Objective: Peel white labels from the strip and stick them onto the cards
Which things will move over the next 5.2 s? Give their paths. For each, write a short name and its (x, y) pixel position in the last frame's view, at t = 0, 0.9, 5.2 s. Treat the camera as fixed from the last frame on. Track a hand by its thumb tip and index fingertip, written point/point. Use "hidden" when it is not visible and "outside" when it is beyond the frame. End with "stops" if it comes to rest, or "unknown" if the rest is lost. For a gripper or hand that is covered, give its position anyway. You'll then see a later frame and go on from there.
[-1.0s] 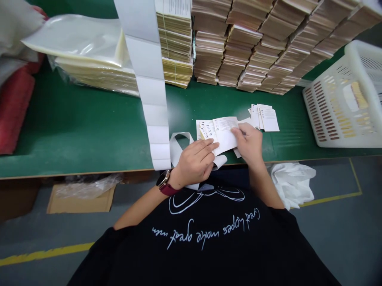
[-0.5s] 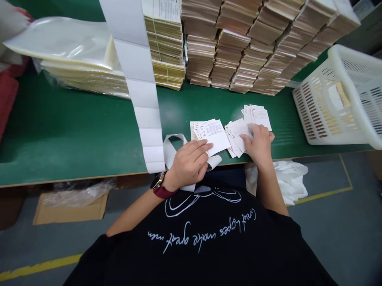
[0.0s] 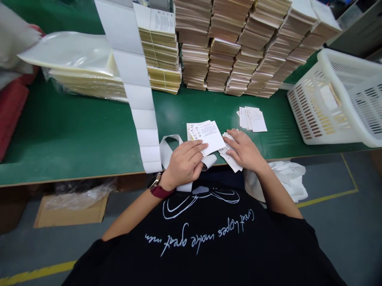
long white label strip: (143, 110) (139, 112) (104, 130)
small loose pile of white cards: (232, 154) (232, 158) (259, 124)
white printed card: (230, 143) (236, 150) hidden
right hand: (226, 152)/(223, 139) (240, 161)/(233, 148) unknown

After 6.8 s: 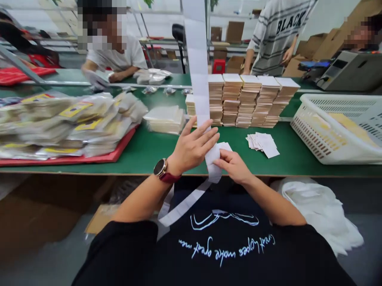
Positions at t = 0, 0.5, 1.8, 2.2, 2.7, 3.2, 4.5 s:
long white label strip: (204, 115) (202, 137) (200, 134) (199, 136) (206, 138) (190, 140) (195, 140)
white printed card: (224, 148) (224, 148) (224, 148) (224, 148) (224, 148) (224, 148) (233, 150)
white adhesive label: hidden hidden (220, 132) (222, 133) (224, 134) (235, 131) (249, 127)
white adhesive label: hidden hidden hidden hidden (214, 156) (227, 151) (235, 154)
left hand: (209, 146)/(223, 139) (205, 178)/(210, 168) (213, 164)/(199, 135) (209, 157)/(209, 157) (217, 160)/(210, 167) (212, 166)/(216, 169) (213, 168)/(218, 170)
right hand: (211, 162)/(211, 163) (213, 176)/(211, 178) (214, 157)/(221, 139) (213, 158)/(221, 139) (220, 158)/(225, 140) (232, 148)/(237, 136) (235, 149)/(248, 132)

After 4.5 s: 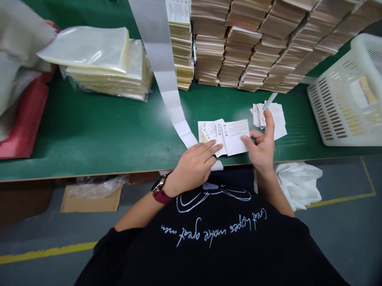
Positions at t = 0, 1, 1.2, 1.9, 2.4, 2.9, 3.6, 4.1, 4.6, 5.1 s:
long white label strip: (174, 110) (168, 110) (167, 110) (179, 109) (186, 108) (191, 112) (186, 116) (181, 115) stops
white printed card: (221, 137) (229, 138) (229, 138) (241, 139) (243, 147) stops
white adhesive label: (270, 101) (231, 142) (231, 143) (243, 145) hidden hidden hidden hidden hidden hidden
white adhesive label: hidden hidden hidden hidden hidden (269, 121) (227, 123) (222, 113) (218, 105) (219, 100)
white adhesive label: hidden hidden hidden hidden hidden hidden (217, 160) (222, 149) (226, 140) (223, 142)
left hand: (207, 162)/(213, 163) (212, 161)/(218, 161) (213, 162)/(218, 160) (212, 159)/(216, 163) (211, 153)/(218, 142) (209, 147)/(206, 160) (210, 154)/(215, 159) (210, 157)/(211, 163) (208, 160)/(213, 161) (211, 159)/(215, 159)
right hand: (240, 135)/(265, 109) (236, 137)/(237, 139) (237, 137)/(236, 140) (244, 139)/(254, 118) (228, 159)/(225, 148) (236, 161)/(261, 137) (223, 156)/(236, 131) unknown

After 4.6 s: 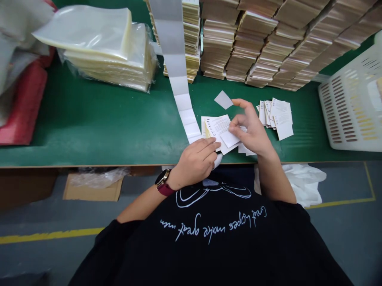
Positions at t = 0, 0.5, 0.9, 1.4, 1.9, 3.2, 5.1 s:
long white label strip: (184, 107) (185, 107) (190, 107) (190, 106) (190, 106) (191, 108) (199, 123)
white printed card: (224, 132) (224, 132) (230, 133) (235, 133) (250, 137) (249, 137) hidden
white adhesive label: (224, 100) (226, 94) (247, 96) (286, 94) (268, 108) hidden hidden
white adhesive label: (230, 137) (227, 139) (232, 140) (236, 139) (251, 143) (250, 144) hidden
left hand: (211, 157)/(216, 159) (214, 156)/(217, 156) (219, 161)/(221, 161) (219, 162)/(220, 161) (219, 162)/(221, 161) (211, 158)/(214, 162) (209, 181)/(207, 176)
right hand: (228, 128)/(231, 102) (228, 130)/(231, 104) (238, 128)/(254, 103) (257, 128)/(284, 103) (258, 136)/(274, 114) (254, 136)/(261, 120) (294, 164)/(292, 158)

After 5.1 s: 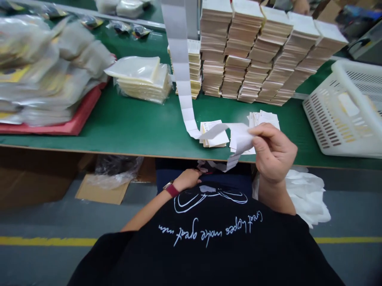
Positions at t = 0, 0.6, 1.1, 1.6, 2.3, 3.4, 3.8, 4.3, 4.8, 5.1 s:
long white label strip: (187, 110) (195, 105) (196, 106) (198, 106) (192, 111) (188, 112) stops
white printed card: (215, 133) (215, 133) (215, 133) (215, 133) (215, 133) (215, 133) (215, 133) (216, 131) (229, 134) (233, 138)
white adhesive label: hidden hidden (214, 143) (236, 106) (226, 117) (222, 113) (218, 114) (231, 104) (248, 103) (230, 130)
white adhesive label: hidden hidden hidden (216, 139) (213, 146) (217, 135) (214, 136) (218, 137) (231, 140) hidden
left hand: (206, 181)/(205, 176) (217, 145)/(212, 148) (221, 152)/(207, 155) (214, 144)/(207, 154) (216, 147)/(213, 146) (205, 152)/(207, 155) stops
right hand: (253, 139)/(249, 133) (221, 143)/(220, 137) (218, 141)/(220, 139) (223, 142)/(240, 112) (218, 144)/(229, 122) (220, 130)/(226, 115) (220, 132)/(220, 116) (220, 128)/(232, 108) (234, 130)/(248, 108) (236, 128)/(235, 127)

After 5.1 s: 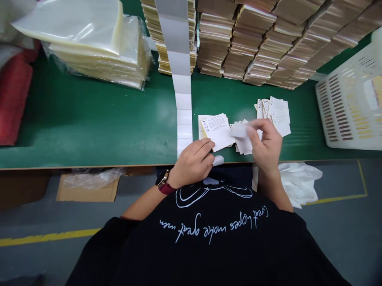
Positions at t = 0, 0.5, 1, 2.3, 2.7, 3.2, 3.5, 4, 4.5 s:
long white label strip: (184, 107) (183, 108) (184, 108) (186, 112) (189, 111) (192, 116) (192, 117) (190, 116) (189, 119)
white printed card: (220, 132) (220, 132) (219, 132) (259, 141) stops
white adhesive label: (240, 130) (222, 135) (222, 139) hidden hidden hidden hidden hidden hidden
white adhesive label: hidden hidden hidden hidden hidden (221, 159) (226, 160) (225, 147) (233, 148)
left hand: (209, 160)/(211, 162) (210, 160)/(211, 161) (209, 159)/(211, 161) (209, 153)/(212, 158) (220, 163)/(220, 148) (228, 166)/(207, 171) (226, 166)/(215, 170) (222, 163)/(213, 146) (220, 160)/(206, 165)
right hand: (249, 128)/(246, 125) (227, 129)/(227, 132) (221, 133)/(229, 122) (231, 162)/(233, 143) (223, 152)/(222, 147) (226, 153)/(228, 154) (233, 152)/(235, 153) (221, 159)/(231, 141) (231, 159)/(245, 150)

